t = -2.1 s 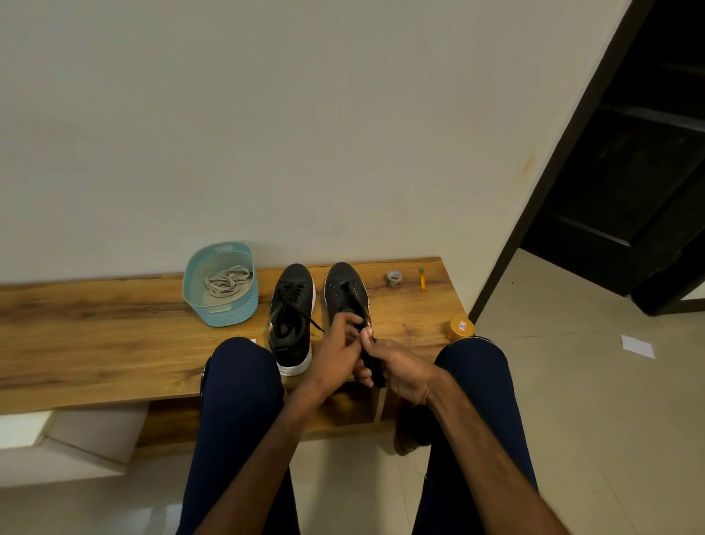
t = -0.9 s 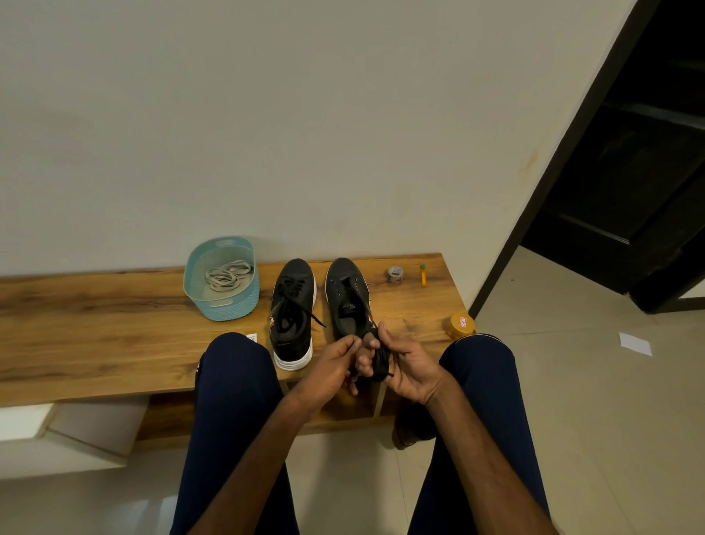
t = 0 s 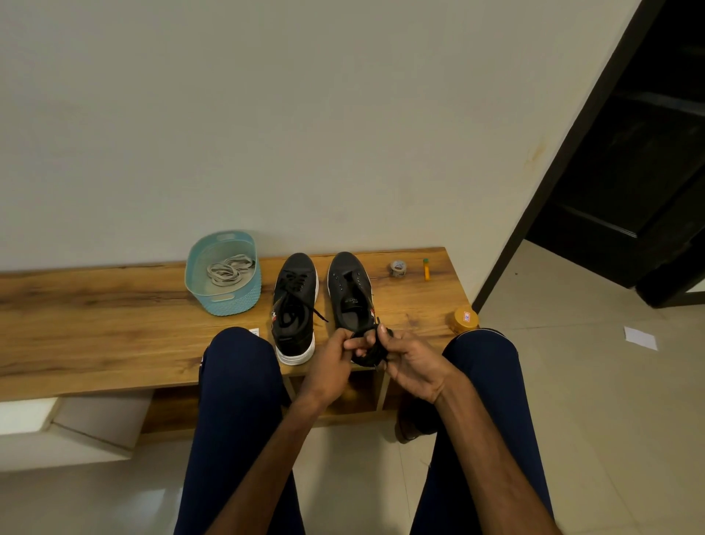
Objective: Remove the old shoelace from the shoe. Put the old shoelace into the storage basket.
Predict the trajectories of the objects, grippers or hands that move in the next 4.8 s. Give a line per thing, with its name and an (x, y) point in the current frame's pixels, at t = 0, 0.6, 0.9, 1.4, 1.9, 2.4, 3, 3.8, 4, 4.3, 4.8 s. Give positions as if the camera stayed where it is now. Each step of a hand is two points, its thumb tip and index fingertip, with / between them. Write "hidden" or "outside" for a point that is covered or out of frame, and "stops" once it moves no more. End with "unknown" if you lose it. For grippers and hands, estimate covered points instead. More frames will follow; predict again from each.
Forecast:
black shoelace: (371, 347) (369, 345) (376, 346) (355, 348) (318, 354) (312, 346) (312, 341) (217, 263) (210, 274) (213, 294) (215, 295)
left hand: (350, 346)/(361, 344) (358, 339)/(366, 338) (365, 341)/(378, 339) (360, 355)/(345, 339) (314, 363)/(327, 364) (309, 360)/(306, 356) (318, 358)/(307, 353) (185, 326)/(179, 279) (195, 335)/(188, 285) (206, 342)/(197, 292) (209, 344)/(199, 293)
right hand: (375, 326)/(369, 341) (378, 321)/(366, 342) (387, 316)/(372, 329) (359, 316)/(349, 335) (325, 334)/(310, 349) (321, 341)/(324, 343) (312, 334)/(326, 330) (211, 267)/(224, 256) (213, 283)/(214, 269) (218, 295)/(215, 283) (220, 300)/(219, 297)

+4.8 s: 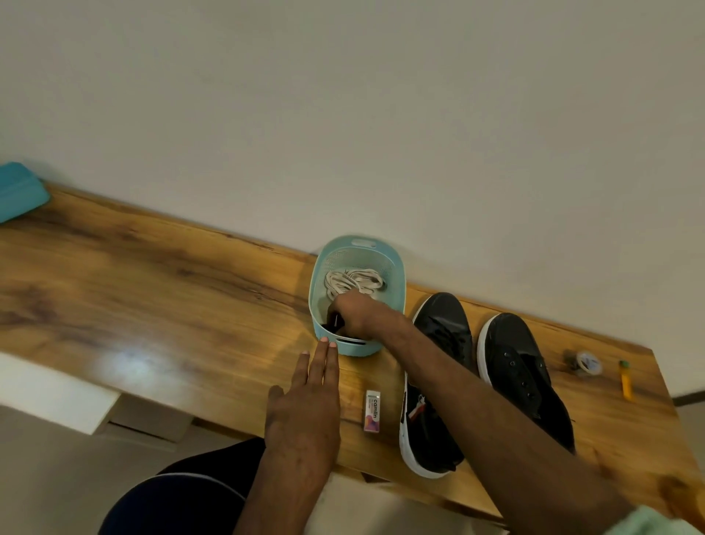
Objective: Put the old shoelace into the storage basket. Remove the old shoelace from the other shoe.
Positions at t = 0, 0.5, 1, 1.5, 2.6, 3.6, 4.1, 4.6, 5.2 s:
black sneaker with white sole: (524, 382) (524, 382) (530, 414) (591, 431) outside stops
black sneaker with white sole: (436, 388) (436, 388) (448, 385) (469, 426) (461, 422) (481, 430) (486, 433) (495, 438) (495, 436)
black shoelace: (463, 373) (463, 373) (463, 373) (463, 373) (513, 404) (494, 390) (486, 392) (498, 398) (504, 395)
left hand: (327, 419)/(331, 335) (353, 387)/(352, 324) (441, 417)/(426, 381) (466, 427)/(452, 388) (447, 436)/(451, 393) (467, 420)/(472, 394) (472, 420)/(471, 389) (473, 421)/(473, 391) (486, 417)/(487, 388)
right hand: (338, 330)/(334, 321) (380, 294)/(375, 289) (541, 460)/(565, 402) (567, 425)/(565, 383) (576, 385)/(562, 395) (534, 386)/(527, 382) (495, 408)/(505, 394) (521, 401)/(518, 403) (561, 393)/(559, 375)

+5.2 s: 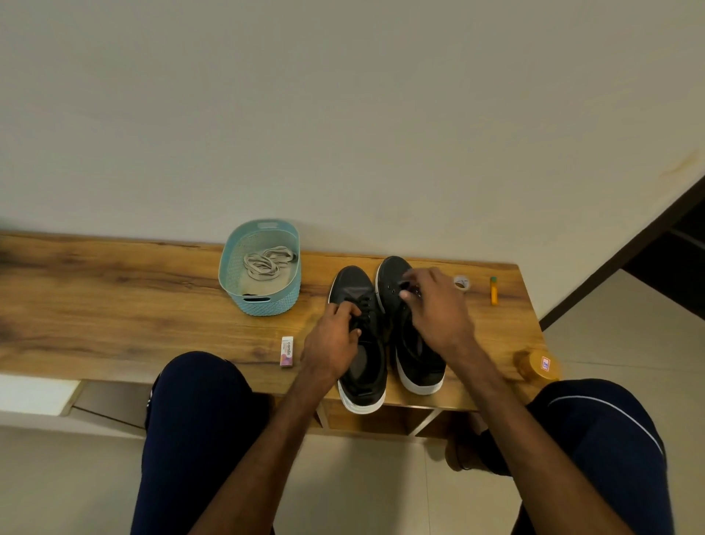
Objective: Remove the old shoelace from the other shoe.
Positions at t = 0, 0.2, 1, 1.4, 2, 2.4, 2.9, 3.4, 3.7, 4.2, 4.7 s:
black shoelace: (366, 309) (364, 310) (357, 316) (357, 318) (359, 320) (357, 319) (358, 318) (361, 319) (356, 320) (345, 320) (360, 318)
left hand: (358, 328)/(357, 308) (358, 326)/(357, 313) (305, 285)/(310, 278) (255, 277)/(250, 271) (356, 338)/(341, 309) (345, 333)/(338, 307) (340, 314)/(341, 313) (354, 311)/(347, 316) (342, 307)/(331, 300) (301, 285)/(295, 284) (348, 322)/(346, 308)
right hand: (399, 295)/(401, 285) (369, 324)/(368, 313) (431, 251)/(424, 275) (471, 260)/(456, 269) (365, 341)/(382, 325) (373, 341)/(386, 331) (367, 344)/(379, 345) (373, 343)/(382, 343) stops

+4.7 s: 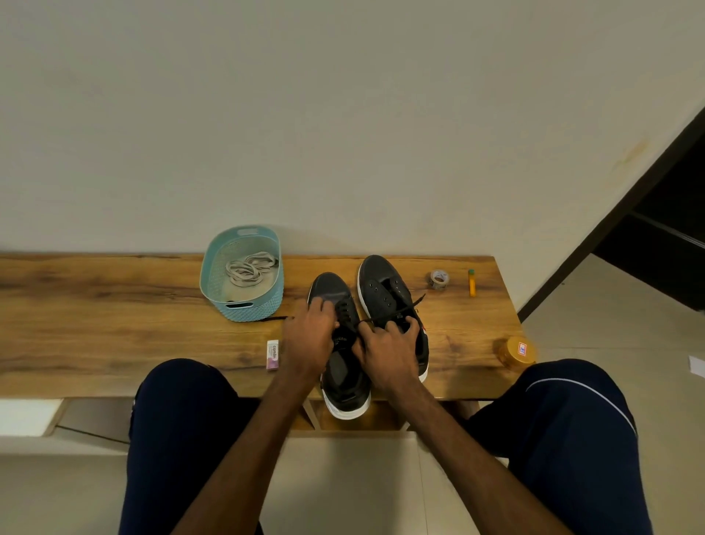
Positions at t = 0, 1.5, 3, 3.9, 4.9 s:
left hand: (330, 321)/(328, 307) (336, 344)/(324, 318) (333, 349)/(330, 316) (335, 350)/(333, 316) (330, 329)/(330, 309)
right hand: (359, 339)/(365, 338) (342, 330)/(338, 316) (385, 294)/(382, 301) (344, 323)/(341, 311) (358, 312)/(367, 285)

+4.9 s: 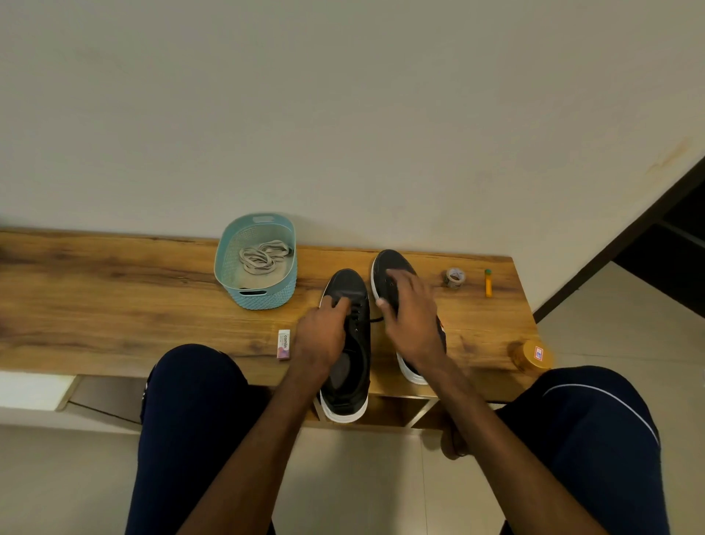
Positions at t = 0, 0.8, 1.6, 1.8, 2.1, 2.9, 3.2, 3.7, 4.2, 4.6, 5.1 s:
black shoelace: (355, 312) (354, 313) (346, 314) (336, 310) (357, 314) (343, 313) (344, 317) (353, 312) (355, 310) (347, 313) (364, 307)
left hand: (344, 322)/(345, 302) (346, 305)/(340, 308) (323, 287)/(324, 288) (296, 277)/(287, 268) (352, 326)/(351, 307) (343, 332)/(324, 314) (341, 327)/(329, 319) (331, 326)/(344, 308) (344, 333)/(346, 308) (346, 336)/(341, 303) (351, 329)/(350, 301)
right hand: (374, 306)/(384, 280) (363, 339)/(373, 336) (369, 339)/(376, 334) (368, 340)/(375, 333) (370, 341)/(378, 333) (351, 335)/(347, 307) (350, 332)/(348, 311) (361, 302)/(362, 317) (370, 299)/(366, 301) (349, 316)/(348, 313) (390, 290)/(386, 295)

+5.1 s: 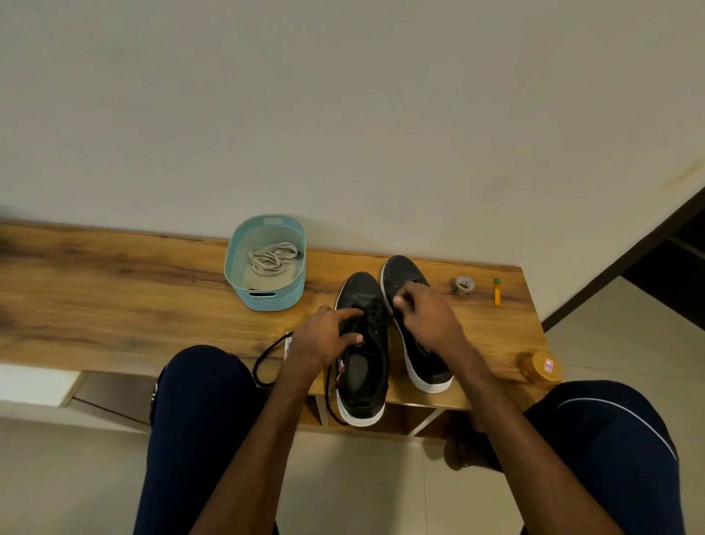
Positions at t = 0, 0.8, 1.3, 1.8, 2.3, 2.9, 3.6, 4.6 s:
black shoelace: (374, 312) (377, 318) (373, 310) (371, 310) (362, 314) (374, 320) (358, 315) (346, 314)
left hand: (361, 334)/(360, 306) (358, 330)/(360, 304) (362, 331)/(364, 307) (351, 326)/(362, 305) (355, 328)/(361, 307) (348, 332)/(355, 315) (347, 312)/(344, 307) (318, 284)/(317, 280)
right hand: (401, 296)/(397, 301) (424, 310)/(418, 310) (385, 293)/(387, 299) (385, 298)/(382, 300) (368, 321)/(366, 309) (412, 282)/(408, 286) (362, 347)/(379, 350) (365, 345)/(376, 337)

